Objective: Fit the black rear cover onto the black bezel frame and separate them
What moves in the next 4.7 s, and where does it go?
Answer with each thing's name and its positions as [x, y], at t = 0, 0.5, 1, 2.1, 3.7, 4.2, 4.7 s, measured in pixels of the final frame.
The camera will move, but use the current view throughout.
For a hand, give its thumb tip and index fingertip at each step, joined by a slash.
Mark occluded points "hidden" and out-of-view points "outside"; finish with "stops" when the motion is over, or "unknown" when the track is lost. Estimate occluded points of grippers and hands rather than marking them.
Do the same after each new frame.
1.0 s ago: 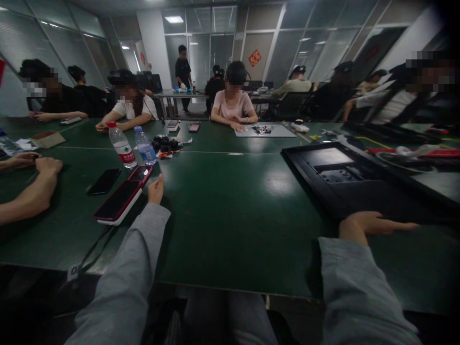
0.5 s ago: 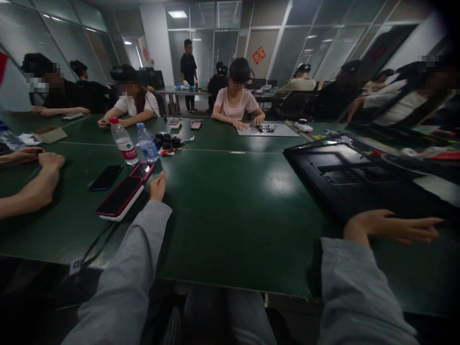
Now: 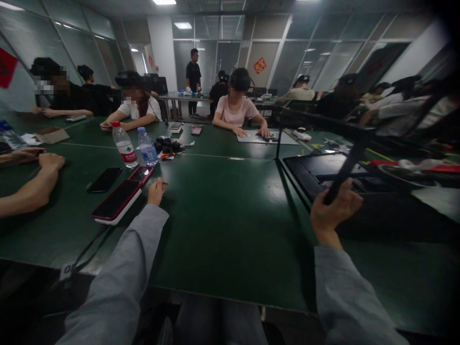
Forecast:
black rectangular bezel frame: [320, 158] [253, 165] [227, 166] [222, 183] [232, 156] [220, 134] [232, 145]
black rear cover: [352, 189] [352, 189] [352, 189] [352, 189] hidden [342, 187] [269, 175]
left hand: [161, 176]/[165, 185] [171, 180]/[162, 172] [168, 184]/[164, 177] [171, 188]/[170, 184] [186, 186]/[181, 186] [179, 181]/[175, 182] [181, 184]/[175, 183]
right hand: [323, 192]/[346, 180] [305, 193]/[329, 179] [279, 195]/[285, 185] [276, 195]/[276, 191] unknown

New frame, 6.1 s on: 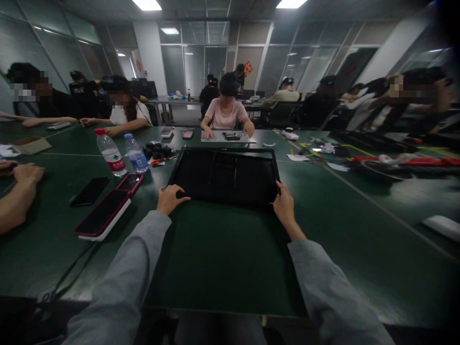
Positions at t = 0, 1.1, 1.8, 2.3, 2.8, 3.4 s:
black rectangular bezel frame: [225, 173] [219, 181] [214, 181] [213, 181] [213, 181] [221, 194]
black rear cover: [225, 176] [219, 182] [214, 182] [213, 182] [213, 182] [220, 195]
left hand: [189, 197]/[184, 193] [166, 189]/[164, 186] [162, 188]/[158, 189] [161, 187]/[159, 191] [160, 186]/[160, 191] [161, 189]/[161, 197]
right hand: [276, 196]/[275, 181] [275, 196]/[275, 186] [267, 195]/[269, 187] [267, 191]/[267, 185] [267, 190]/[267, 185] [275, 196]/[276, 188]

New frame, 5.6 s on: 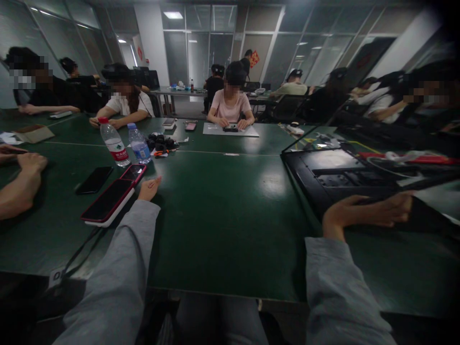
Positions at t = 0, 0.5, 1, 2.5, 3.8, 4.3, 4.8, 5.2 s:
black rectangular bezel frame: hidden [274, 149] [235, 157] [218, 182] [218, 178] [222, 156] [224, 151] [229, 170]
black rear cover: [352, 185] [352, 185] [352, 185] [352, 185] hidden [312, 174] [233, 174] [226, 176]

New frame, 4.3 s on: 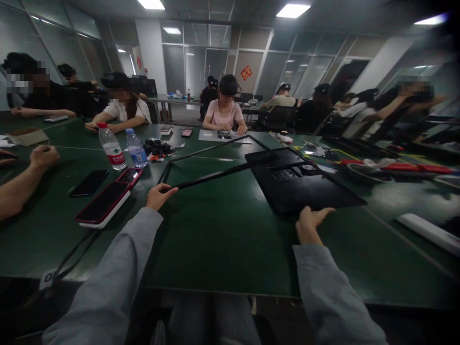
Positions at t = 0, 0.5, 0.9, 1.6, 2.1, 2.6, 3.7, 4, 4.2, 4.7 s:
black rectangular bezel frame: [216, 161] [218, 157] [223, 174] [220, 177] [220, 179] [220, 178] [213, 180] [219, 188] [219, 188] [252, 178]
black rear cover: [296, 178] [226, 178] [220, 180] [219, 180] [220, 181] [220, 180] [213, 181] [219, 189] [219, 189] [252, 179]
left hand: [176, 189]/[170, 189] [174, 188]/[167, 186] [183, 196]/[176, 192] [184, 199]/[178, 194] [180, 191]/[178, 188] [167, 187]/[166, 181] [161, 184]/[160, 185] [163, 184]/[160, 192] [161, 184]/[160, 191] [153, 182]/[144, 191]
right hand: [303, 206]/[333, 207] [269, 193]/[269, 182] [274, 185]/[275, 178] [271, 194]/[274, 184] [270, 194]/[270, 185] [269, 195]/[272, 187] [263, 192]/[265, 184] [268, 194]/[269, 187] [268, 193]/[270, 185] [289, 193]/[296, 185]

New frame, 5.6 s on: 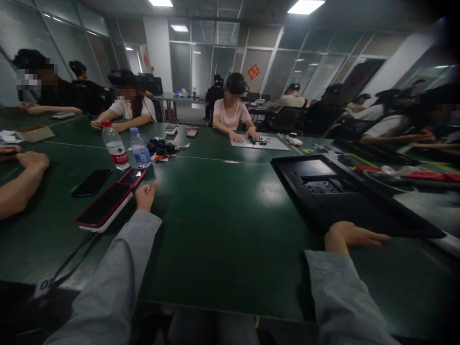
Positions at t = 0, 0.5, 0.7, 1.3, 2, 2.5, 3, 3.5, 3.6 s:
black rectangular bezel frame: [334, 190] [311, 168] [302, 159] [248, 166] [220, 180] [218, 187] [217, 184] [228, 160] [227, 160]

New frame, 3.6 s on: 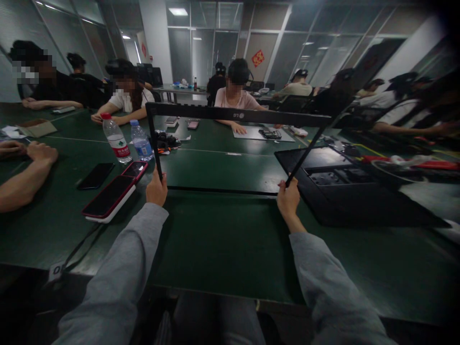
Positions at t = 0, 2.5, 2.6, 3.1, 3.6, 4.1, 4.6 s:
black rectangular bezel frame: [229, 151] [218, 141] [217, 140] [224, 161] [224, 168] [220, 174] [218, 172]
black rear cover: [342, 183] hidden [261, 171] [220, 174] stops
left hand: [166, 175]/[159, 166] [177, 178]/[171, 178] [176, 178]/[170, 178] [183, 187]/[176, 183] [183, 194]/[178, 189] [183, 193]/[178, 191] [168, 181]/[164, 176]

